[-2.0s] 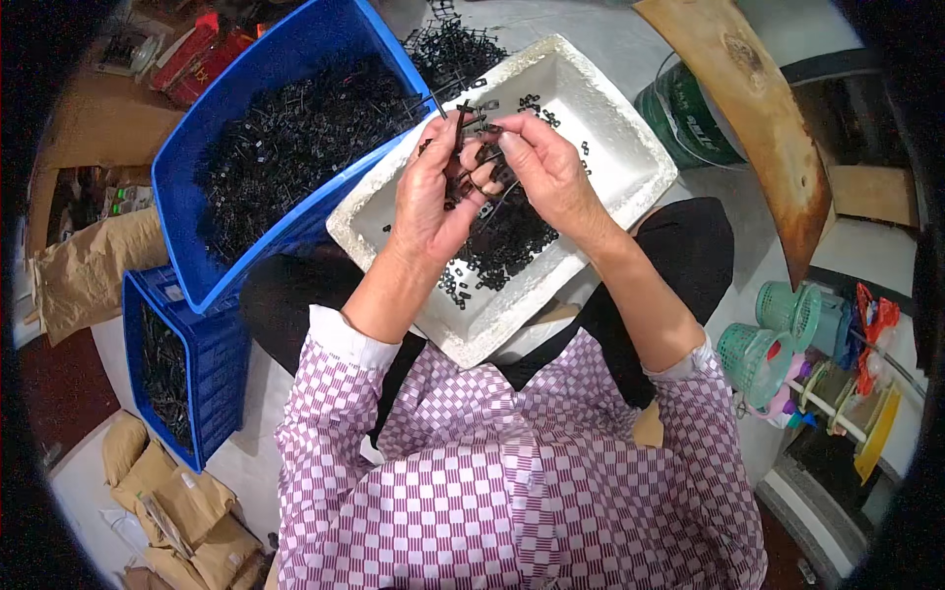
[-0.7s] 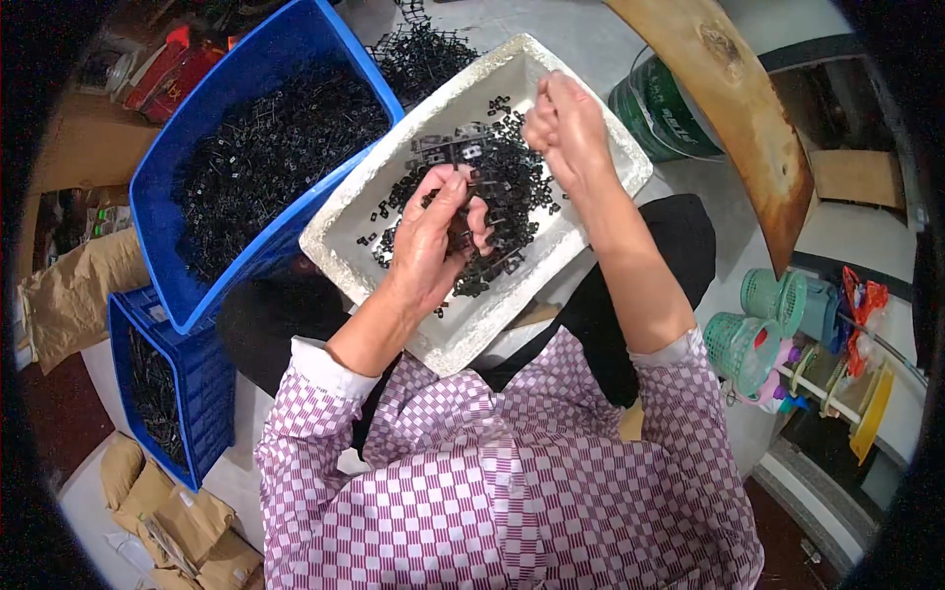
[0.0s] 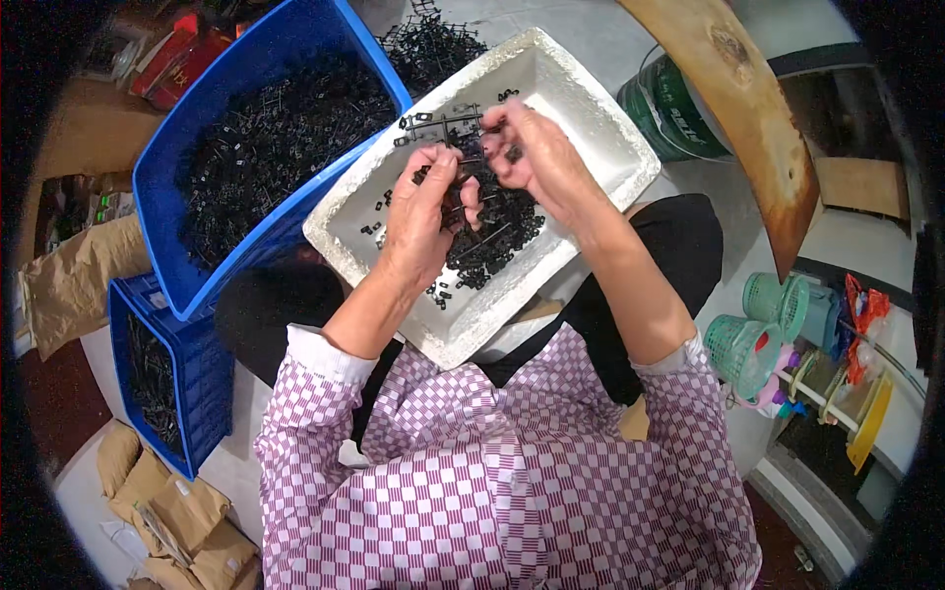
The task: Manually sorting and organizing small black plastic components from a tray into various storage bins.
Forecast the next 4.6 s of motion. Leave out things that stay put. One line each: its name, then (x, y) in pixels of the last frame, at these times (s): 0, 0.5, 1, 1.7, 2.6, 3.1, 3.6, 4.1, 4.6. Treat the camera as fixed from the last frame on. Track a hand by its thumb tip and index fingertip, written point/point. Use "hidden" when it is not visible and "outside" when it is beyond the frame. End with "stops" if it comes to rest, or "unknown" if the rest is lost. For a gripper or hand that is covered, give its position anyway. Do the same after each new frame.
bunch of black plastic sprues: (458, 165) (473, 174) (463, 180) (456, 188) (451, 150) (413, 155) (424, 153) (429, 148) (489, 166)
left hand: (449, 153)/(460, 162) (481, 165)/(482, 178) (469, 172)/(467, 183) (451, 154)/(457, 163) (458, 150)/(453, 152) (404, 124)/(409, 129) (416, 121)/(413, 123) (425, 119)/(421, 119) (495, 161)/(490, 156)
right hand: (511, 103)/(497, 119) (501, 114)/(501, 107) (501, 122)/(495, 126) (525, 100)/(510, 111) (454, 163)/(461, 161) (483, 136)/(476, 147) (454, 173)/(454, 178) (458, 173)/(460, 177) (466, 157)/(469, 149)

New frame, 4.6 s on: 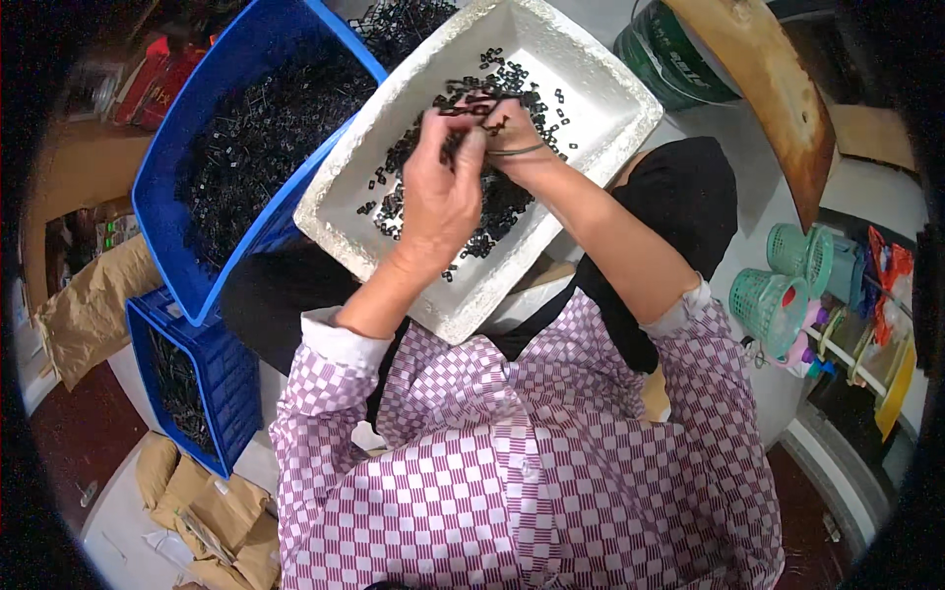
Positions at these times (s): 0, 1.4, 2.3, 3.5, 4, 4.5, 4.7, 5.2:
bunch of black plastic sprues: (470, 130) (424, 112) (426, 83) (424, 124) (419, 133) (393, 129) (395, 127) (430, 128)
left hand: (468, 123)/(463, 119) (414, 100)/(419, 101) (398, 79)/(422, 70) (399, 97)/(428, 112) (388, 109)/(416, 122) (359, 105)/(389, 114) (358, 103)/(388, 113) (405, 102)/(427, 123)
right hand: (447, 125)/(450, 116) (469, 110)/(473, 110) (495, 57)/(478, 56) (455, 85)/(456, 99) (499, 44)/(489, 56) (427, 115)/(423, 117) (429, 120)/(426, 116) (468, 108)/(460, 107)

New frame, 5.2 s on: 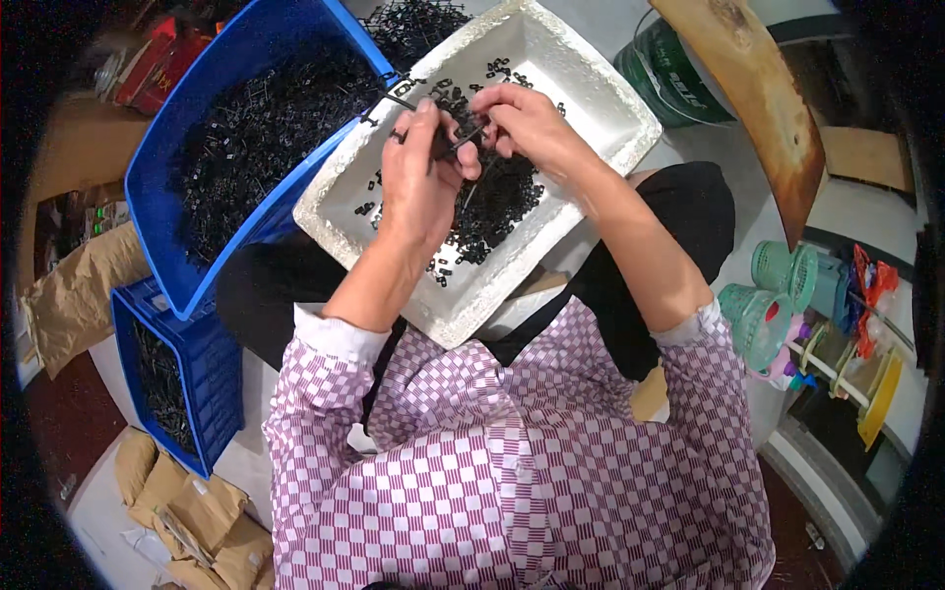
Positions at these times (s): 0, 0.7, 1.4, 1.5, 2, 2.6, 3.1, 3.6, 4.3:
bunch of black plastic sprues: (446, 130) (400, 128) (449, 135) (452, 139) (484, 153) (489, 172) (469, 155) (466, 155) (477, 163)
left hand: (428, 102)/(447, 124) (365, 93)/(385, 108) (429, 117)/(457, 137) (441, 127)/(465, 148) (484, 136)/(494, 163) (493, 142)/(497, 175) (481, 147)/(484, 169) (475, 135)/(485, 165) (489, 149)/(482, 178)
right hand: (484, 114)/(475, 112) (485, 107)/(474, 108) (483, 104)/(472, 126) (508, 76)/(475, 114) (509, 75)/(487, 93) (529, 61)/(521, 75) (468, 118)/(458, 127) (490, 111)/(484, 115) (489, 130)/(489, 128)

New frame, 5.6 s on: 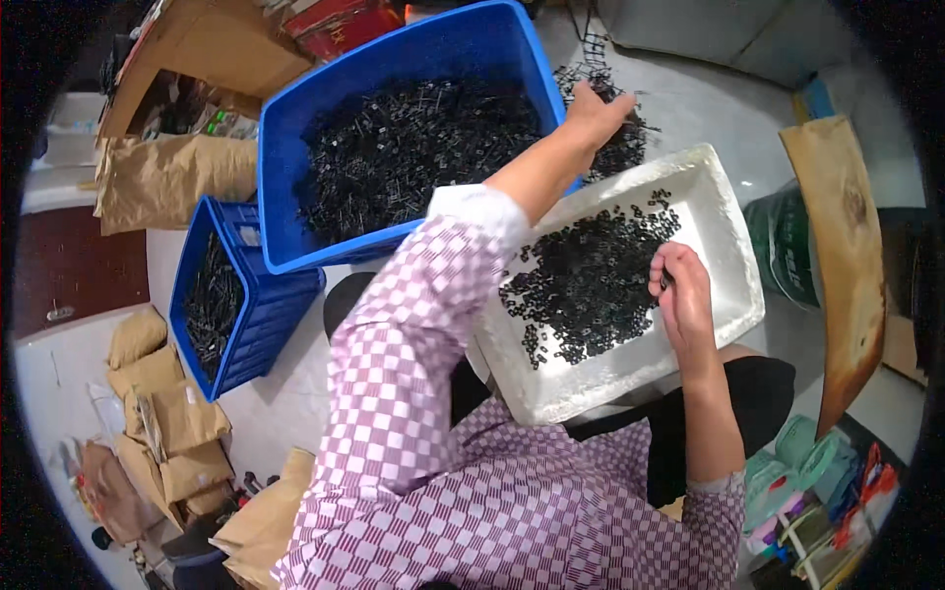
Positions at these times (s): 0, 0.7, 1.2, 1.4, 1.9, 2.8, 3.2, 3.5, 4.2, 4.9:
bunch of black plastic sprues with clips: hidden hidden hidden hidden hidden (501, 103) (447, 50) (537, 107) (602, 242) (625, 267)
left hand: (620, 96)/(600, 95) (400, 186)/(402, 186) (496, 174)/(503, 166) (498, 172)/(499, 168) (486, 118)/(497, 91) (486, 100)/(496, 84) (417, 60)/(419, 34) (508, 123)/(503, 94) (575, 254)/(562, 218) (585, 263)/(603, 231)
right hand: (670, 256)/(663, 250) (615, 295)/(610, 296) (600, 315)/(597, 311) (599, 314)/(598, 309) (600, 323)/(598, 313) (600, 339)/(595, 322) (597, 317)/(595, 308) (652, 242)/(642, 234) (682, 240)/(688, 232) (782, 236)/(774, 238)

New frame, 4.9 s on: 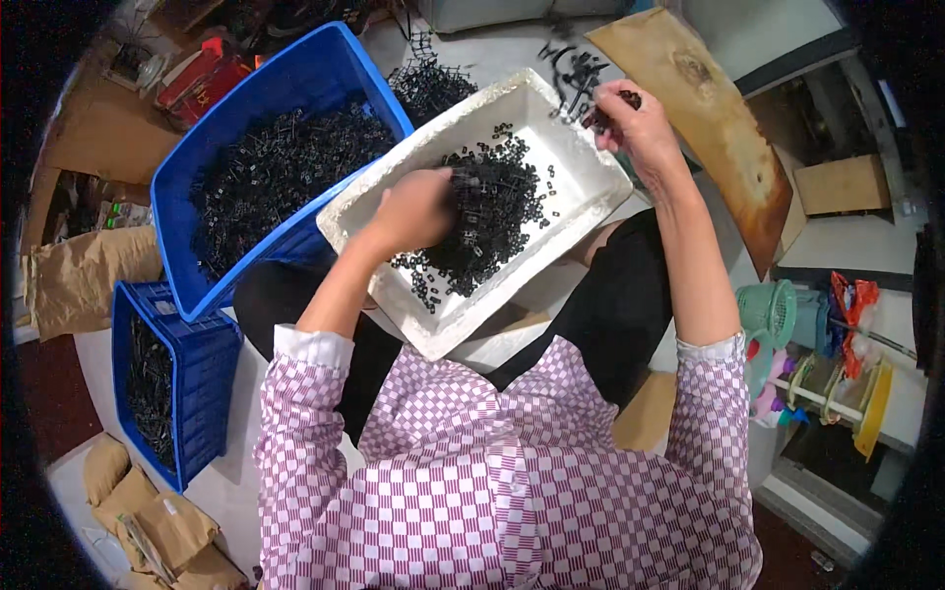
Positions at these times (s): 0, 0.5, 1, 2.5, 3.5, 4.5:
bunch of black plastic sprues with clips: (480, 199) (473, 195) (482, 179) (426, 158) (418, 143) (447, 144)
left hand: (441, 210)/(447, 176) (462, 165)/(466, 168) (464, 167)/(476, 164) (417, 135)/(430, 142) (390, 124)/(416, 122) (425, 126)/(452, 129)
right hand: (600, 92)/(596, 100) (496, 171)/(501, 171) (509, 157)/(505, 151) (477, 144)/(479, 151) (467, 148)/(460, 157) (497, 126)/(489, 136)

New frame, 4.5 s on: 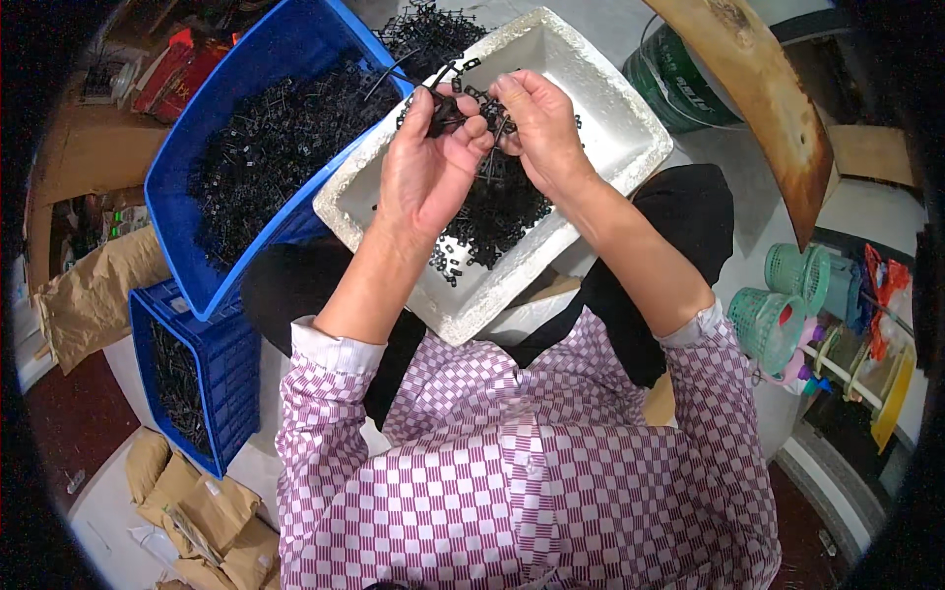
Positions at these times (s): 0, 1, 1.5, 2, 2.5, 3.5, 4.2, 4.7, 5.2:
bunch of black plastic sprues with clips: (446, 106) (436, 117) (475, 105) (429, 111) (424, 118) (458, 120) (482, 138) (489, 138) (479, 149)
left hand: (416, 90)/(449, 89) (409, 100)/(439, 102) (475, 94)/(499, 107) (389, 88)/(421, 87) (390, 95)/(423, 96) (446, 111)/(471, 127) (483, 130)/(502, 148) (497, 134)/(511, 155) (478, 150)/(491, 169)
right hand: (504, 79)/(496, 92) (474, 131)/(469, 124) (499, 107)/(504, 113) (483, 146)/(483, 151) (487, 140)/(486, 142) (481, 141)/(474, 153) (507, 90)/(502, 102) (518, 80)/(508, 94) (554, 71)/(540, 85)

